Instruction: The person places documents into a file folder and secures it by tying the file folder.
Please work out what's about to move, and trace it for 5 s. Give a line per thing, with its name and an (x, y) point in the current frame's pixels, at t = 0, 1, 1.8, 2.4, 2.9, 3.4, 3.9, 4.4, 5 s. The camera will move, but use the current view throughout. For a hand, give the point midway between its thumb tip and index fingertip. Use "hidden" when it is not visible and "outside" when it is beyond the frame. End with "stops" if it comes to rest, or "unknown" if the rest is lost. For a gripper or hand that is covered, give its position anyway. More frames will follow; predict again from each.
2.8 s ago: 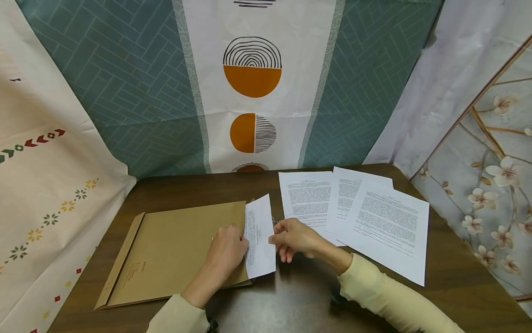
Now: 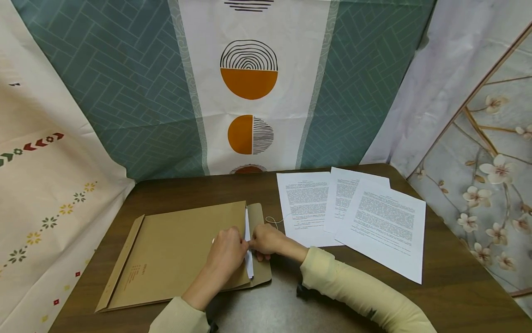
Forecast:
printed white sheet: (249, 239) (249, 257) stops
right hand: (250, 250) (259, 247) (319, 227) (359, 207) (382, 194) (395, 192) (391, 197) stops

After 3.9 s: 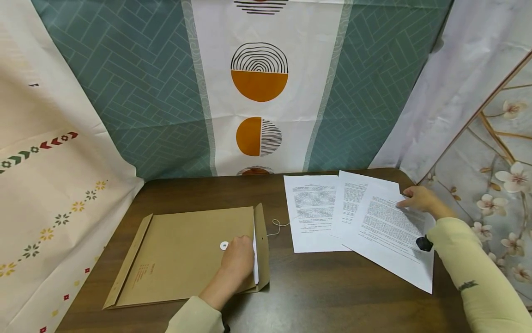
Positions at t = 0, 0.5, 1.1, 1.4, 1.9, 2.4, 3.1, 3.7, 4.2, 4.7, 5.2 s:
printed white sheet: (392, 231) (393, 230) (391, 230) (391, 232) (391, 230) (392, 229) (379, 205) (357, 194) (353, 191) (343, 189) (324, 192)

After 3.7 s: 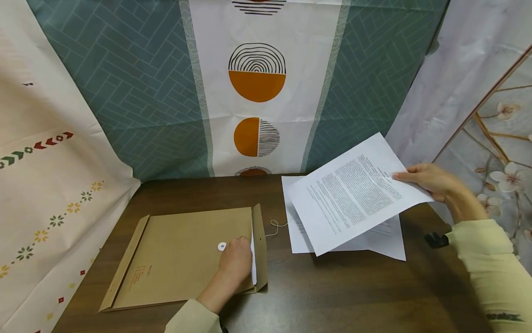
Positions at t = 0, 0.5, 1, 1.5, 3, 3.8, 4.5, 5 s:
printed white sheet: (356, 193) (350, 191) (339, 189) (321, 192) (307, 224) (291, 234) (285, 237) (280, 239)
right hand: (392, 177) (387, 177) (375, 175) (357, 179) (338, 208) (317, 229) (302, 235) (294, 238)

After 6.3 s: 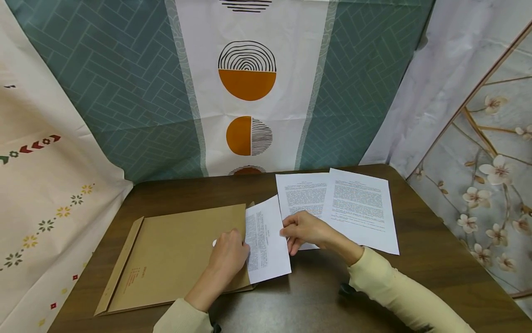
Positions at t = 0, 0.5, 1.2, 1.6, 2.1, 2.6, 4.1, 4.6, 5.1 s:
printed white sheet: (263, 240) (259, 241) (254, 243) (253, 244) (252, 245) (249, 245) (250, 263) stops
right hand: (279, 238) (268, 239) (256, 242) (259, 248) (252, 251) (248, 250) (268, 236) (314, 212) (356, 184)

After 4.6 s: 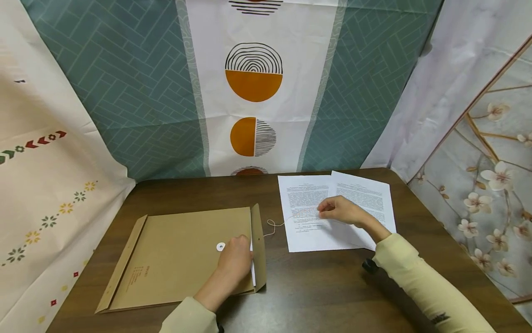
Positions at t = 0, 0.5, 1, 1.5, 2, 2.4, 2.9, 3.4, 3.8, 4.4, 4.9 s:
printed white sheet: (361, 208) (361, 208) (361, 208) (360, 210) (353, 214) (353, 213) (357, 210) (360, 207) (362, 202) (360, 196) (351, 197)
right hand: (317, 214) (358, 187) (364, 182) (358, 184) (364, 189) (370, 186) (377, 187) (386, 185) (392, 183) (396, 181) (387, 182)

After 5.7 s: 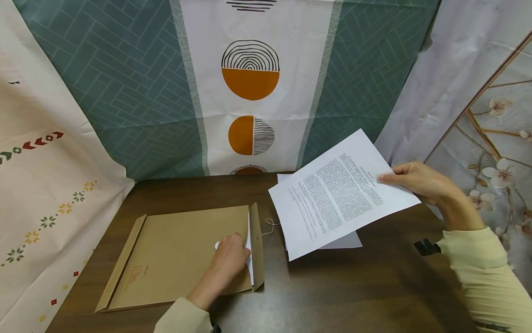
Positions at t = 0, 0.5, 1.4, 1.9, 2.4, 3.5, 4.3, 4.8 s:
printed white sheet: (337, 195) (324, 198) (308, 208) (304, 223) (298, 230) (283, 238) (275, 240) (271, 242)
right hand: (375, 181) (362, 181) (343, 196) (339, 210) (332, 220) (309, 240) (294, 245) (284, 247)

